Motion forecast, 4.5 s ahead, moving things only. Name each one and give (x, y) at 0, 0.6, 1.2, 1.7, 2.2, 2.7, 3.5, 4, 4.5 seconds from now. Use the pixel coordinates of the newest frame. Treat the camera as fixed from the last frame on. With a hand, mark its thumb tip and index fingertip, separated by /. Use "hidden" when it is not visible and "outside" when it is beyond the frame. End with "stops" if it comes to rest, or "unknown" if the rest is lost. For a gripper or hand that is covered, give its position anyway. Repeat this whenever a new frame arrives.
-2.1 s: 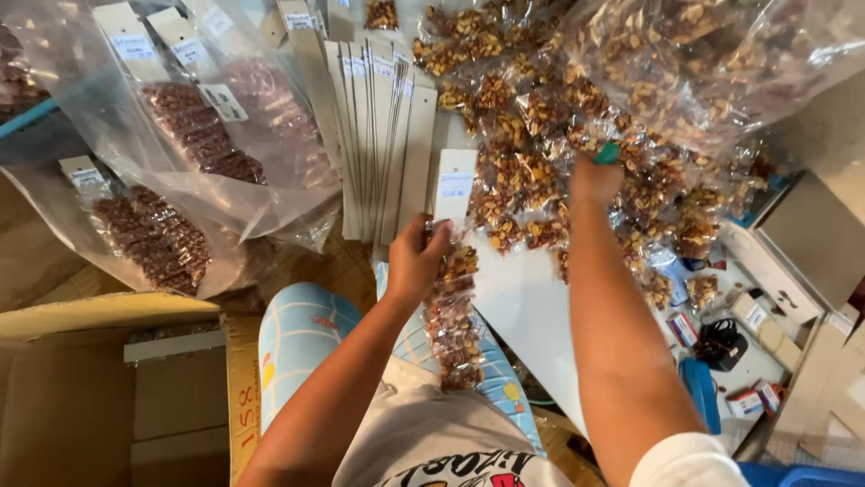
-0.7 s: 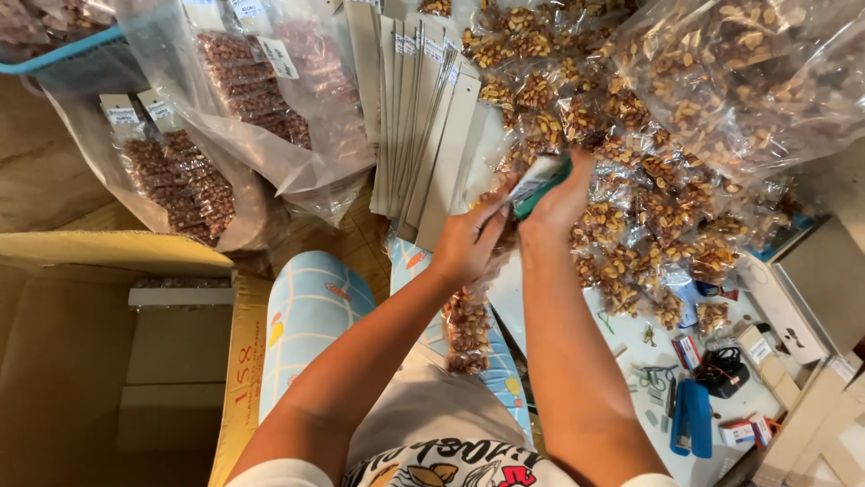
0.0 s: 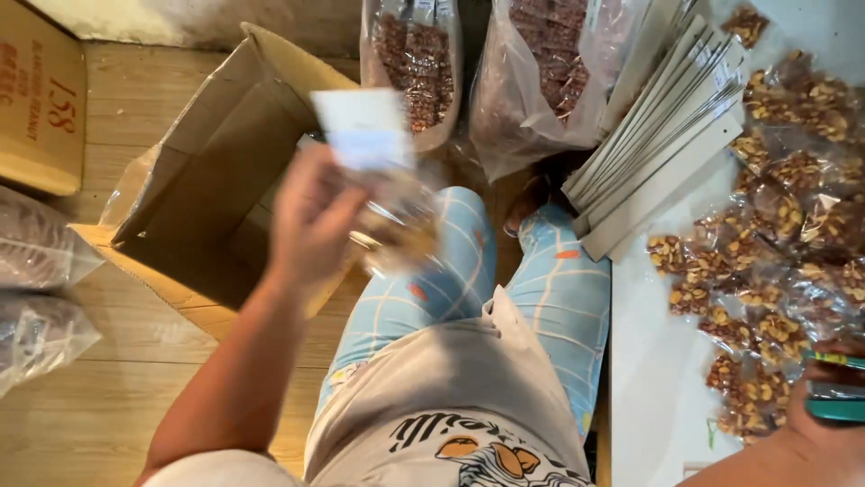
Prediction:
green stapler: (835, 388) (773, 367) (715, 347) (659, 275) (693, 337) (712, 325) (735, 295) (637, 311) (702, 311)
cardboard strip with nut packets: (383, 189) (327, 197) stops
cardboard strip with nut packets: (662, 187) (662, 187) (662, 187) (673, 193) (727, 171) (692, 237) (823, 224) (717, 180) (708, 208)
left hand: (370, 189)/(363, 167) (439, 225)/(443, 214) (595, 241)/(594, 221) (605, 218)/(585, 220) (622, 259)/(616, 259) (641, 295)/(642, 284) (692, 293)/(712, 271) (649, 263)/(656, 242) (626, 258)/(622, 266)

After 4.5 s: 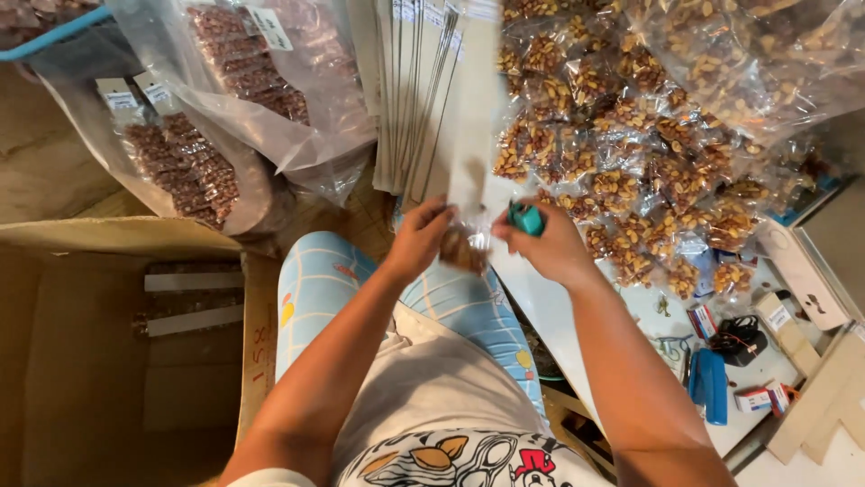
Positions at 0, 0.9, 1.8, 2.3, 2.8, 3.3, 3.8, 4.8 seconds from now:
green stapler: (526, 218) (518, 188) (529, 183) (536, 171) (520, 181) (527, 249) (539, 203) (592, 145)
cardboard strip with nut packets: (473, 135) (596, 99) (492, 129) (510, 96) (583, 103) (453, 170) (508, 134) (513, 150)
left hand: (455, 210)/(458, 218) (481, 214)/(493, 178) (465, 194)/(477, 204) (476, 194)/(479, 176) (478, 207)/(487, 187) (462, 219)/(451, 215) (487, 205)/(496, 214) (491, 228)/(487, 215)
right hand: (504, 239)/(504, 228) (559, 142)/(531, 147) (493, 211)/(505, 197) (499, 187)/(515, 179) (546, 133)/(526, 154) (520, 251)/(532, 240) (512, 215)/(512, 210) (555, 139)/(571, 146)

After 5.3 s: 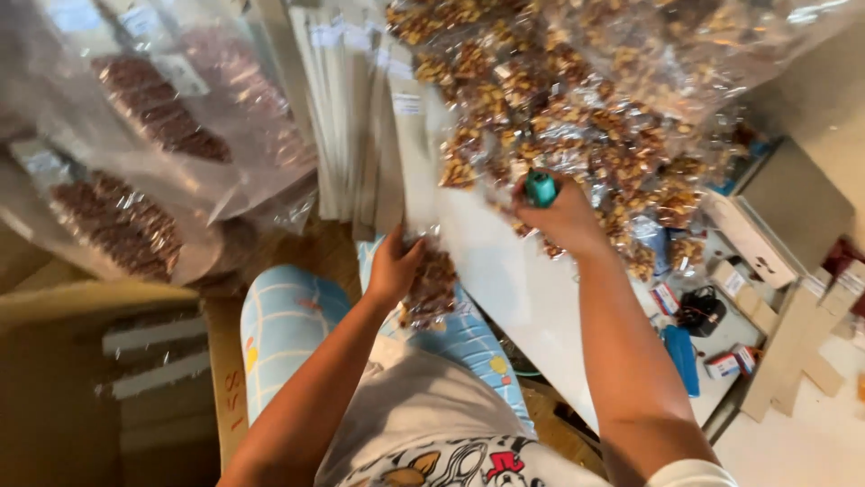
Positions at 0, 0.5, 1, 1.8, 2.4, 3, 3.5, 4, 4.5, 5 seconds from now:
green stapler: (539, 188) (497, 204) (486, 202) (530, 201) (495, 201) (473, 157) (519, 171) (481, 196) (475, 197) (549, 181)
cardboard strip with nut packets: (420, 203) (450, 172) (503, 170) (427, 206) (456, 194) (428, 224) (431, 217) (443, 205) (456, 216) (424, 226)
left hand: (427, 241)/(414, 227) (439, 223)/(444, 214) (455, 232)/(459, 200) (435, 240)/(424, 231) (438, 231)/(443, 218) (424, 238)/(423, 227) (427, 231)/(414, 222) (432, 220)/(437, 210) (438, 233)/(443, 196) (409, 215)/(409, 208)
right hand: (508, 211)/(512, 196) (465, 221)/(474, 209) (519, 152)/(495, 162) (522, 229)/(521, 207) (463, 207)/(476, 204) (456, 147)/(467, 160) (495, 196)/(496, 184) (446, 220)/(461, 206) (507, 159)/(485, 159) (539, 191)/(554, 178)

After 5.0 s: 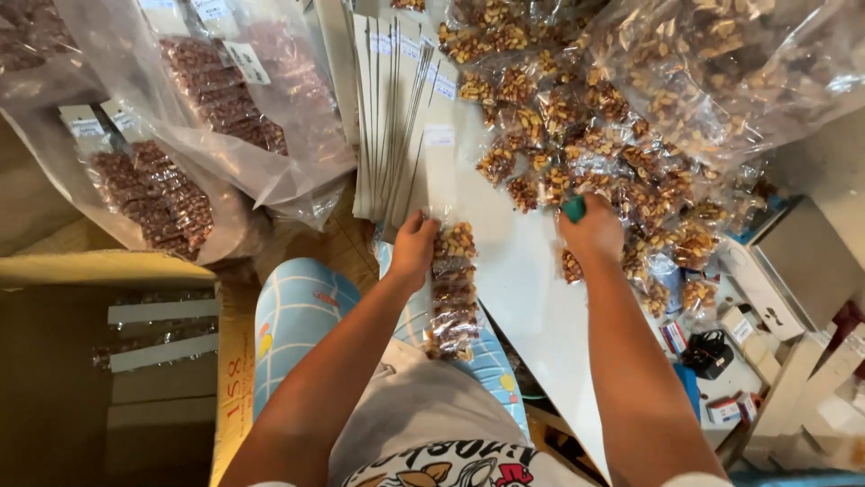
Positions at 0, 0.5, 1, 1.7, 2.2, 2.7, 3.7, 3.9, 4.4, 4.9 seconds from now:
green stapler: (573, 208) (523, 207) (515, 195) (482, 211) (524, 192) (544, 187) (533, 128) (556, 135) (575, 262) (486, 373)
cardboard strip with nut packets: (449, 237) (475, 218) (488, 229) (444, 240) (474, 229) (475, 230) (443, 241) (445, 240) (448, 235) (452, 237)
left hand: (436, 223)/(435, 218) (455, 201)/(475, 214) (481, 216)/(478, 201) (432, 207)/(426, 210) (458, 188)/(465, 190) (466, 198)/(471, 180) (428, 185)/(427, 193) (435, 184)/(435, 192) (435, 175)/(439, 177) (440, 171)/(439, 179)
right hand: (563, 216)/(578, 206) (492, 215)/(500, 219) (541, 147)/(522, 156) (476, 219)/(492, 197) (496, 208)/(499, 197) (551, 152)/(545, 162) (511, 149)/(542, 139) (531, 150)/(558, 136) (550, 259)/(546, 259) (485, 381)/(465, 335)

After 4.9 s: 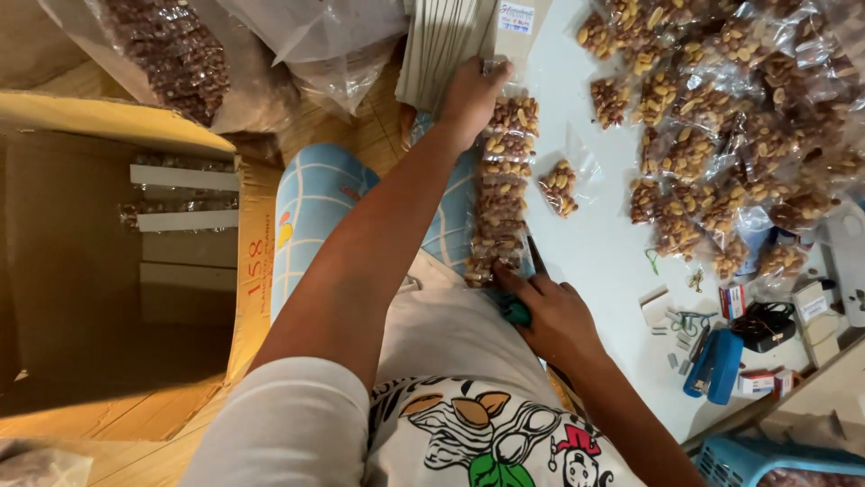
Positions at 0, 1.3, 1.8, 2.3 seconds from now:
green stapler: (515, 311) (520, 238) (614, 170) (655, 142)
cardboard strip with nut packets: (506, 152) (508, 149) (509, 150) (527, 160)
small clear packet of nuts: (560, 187) (560, 187) (560, 187) (550, 160)
left hand: (509, 63)/(504, 74) (519, 64)/(504, 76) (526, 62)/(513, 73) (552, 85)/(561, 62)
right hand: (512, 318)/(500, 267) (508, 255)/(506, 227) (569, 184)/(598, 162) (603, 166)/(614, 149)

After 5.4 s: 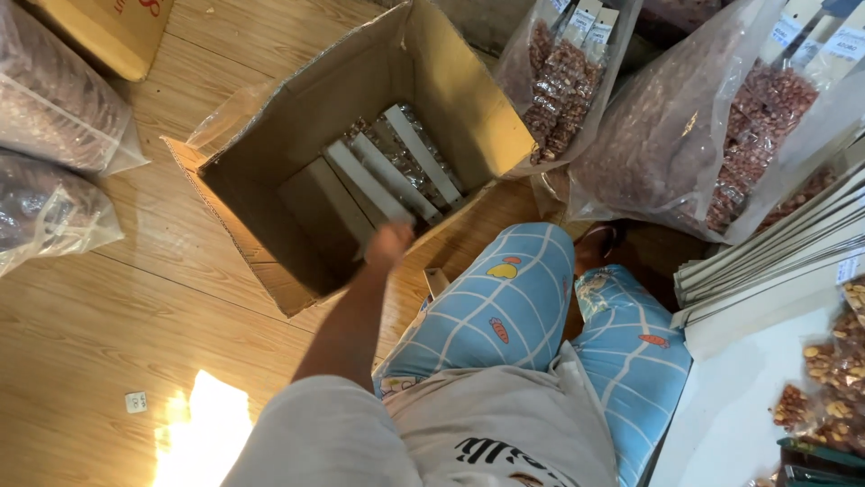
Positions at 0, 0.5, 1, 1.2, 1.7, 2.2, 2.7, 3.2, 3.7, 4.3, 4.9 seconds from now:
green stapler: hidden (742, 437) (823, 338) (852, 299) (762, 424) (772, 413) (772, 430) (804, 446) (838, 443) (774, 472) (813, 460)
cardboard strip with nut packets: hidden hidden (731, 283) (731, 283) (748, 278) (824, 286) (833, 338) (864, 349) outside (798, 338) outside
small clear packet of nuts: hidden hidden hidden hidden hidden (743, 376) (662, 389) (696, 401) (732, 404) (675, 390) hidden
left hand: (412, 227)/(402, 223) (623, 280)/(641, 258) (677, 346)/(700, 311) (679, 349)/(699, 317) (665, 314)/(677, 278) (728, 316)/(721, 314) (728, 367)/(719, 358) (766, 398)/(764, 389) (776, 401)/(790, 385) (734, 386)/(732, 373) (802, 444)/(783, 432)

